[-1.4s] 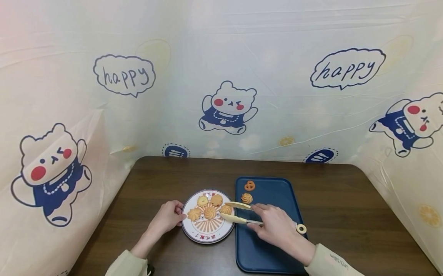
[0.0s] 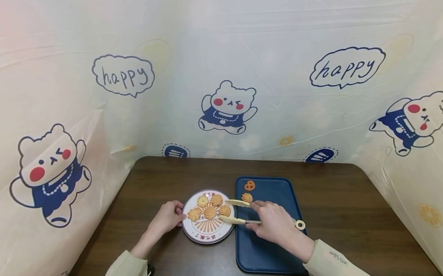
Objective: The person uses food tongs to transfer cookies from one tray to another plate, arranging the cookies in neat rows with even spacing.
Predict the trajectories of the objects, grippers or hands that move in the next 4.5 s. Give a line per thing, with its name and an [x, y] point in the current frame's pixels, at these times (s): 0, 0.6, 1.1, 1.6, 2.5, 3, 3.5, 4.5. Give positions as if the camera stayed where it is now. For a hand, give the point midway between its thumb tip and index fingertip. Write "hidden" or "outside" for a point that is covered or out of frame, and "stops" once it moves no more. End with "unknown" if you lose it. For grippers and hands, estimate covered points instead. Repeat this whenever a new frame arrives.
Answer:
yellow food tongs: [255, 217] [267, 212] [276, 208] [277, 209] [276, 210] [276, 210] [268, 211] [238, 230]
round golden swirl cookie: [247, 198] [247, 198] [247, 198] [247, 198] [247, 198] [247, 198] [236, 199] [204, 225]
right hand: [242, 216] [252, 212] [263, 206] [264, 206] [262, 207] [262, 207] [254, 208] [222, 230]

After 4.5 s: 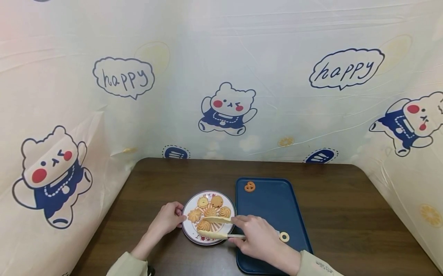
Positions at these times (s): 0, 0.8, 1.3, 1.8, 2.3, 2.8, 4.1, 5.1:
yellow food tongs: [238, 231] [232, 234] [232, 232] [242, 220] [261, 204] [274, 197] [277, 198] [272, 204]
right hand: [222, 231] [218, 235] [219, 232] [226, 220] [247, 200] [260, 194] [264, 194] [258, 201]

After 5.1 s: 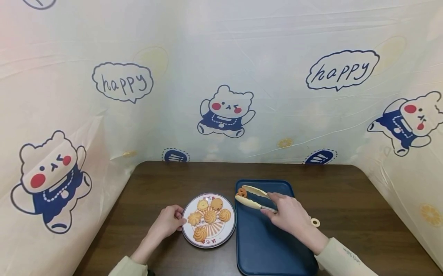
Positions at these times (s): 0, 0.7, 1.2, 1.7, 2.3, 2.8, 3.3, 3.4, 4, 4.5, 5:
yellow food tongs: [272, 205] [259, 224] [255, 233] [251, 232] [251, 233] [254, 229] [276, 209] [283, 206] [321, 211] [333, 222] [334, 230]
brown pretzel-shaped cookie: [242, 192] [224, 213] [220, 227] [218, 230] stops
right hand: [258, 203] [243, 221] [239, 232] [237, 233] [236, 233] [239, 228] [262, 207] [269, 204] [311, 202] [323, 214] [326, 219]

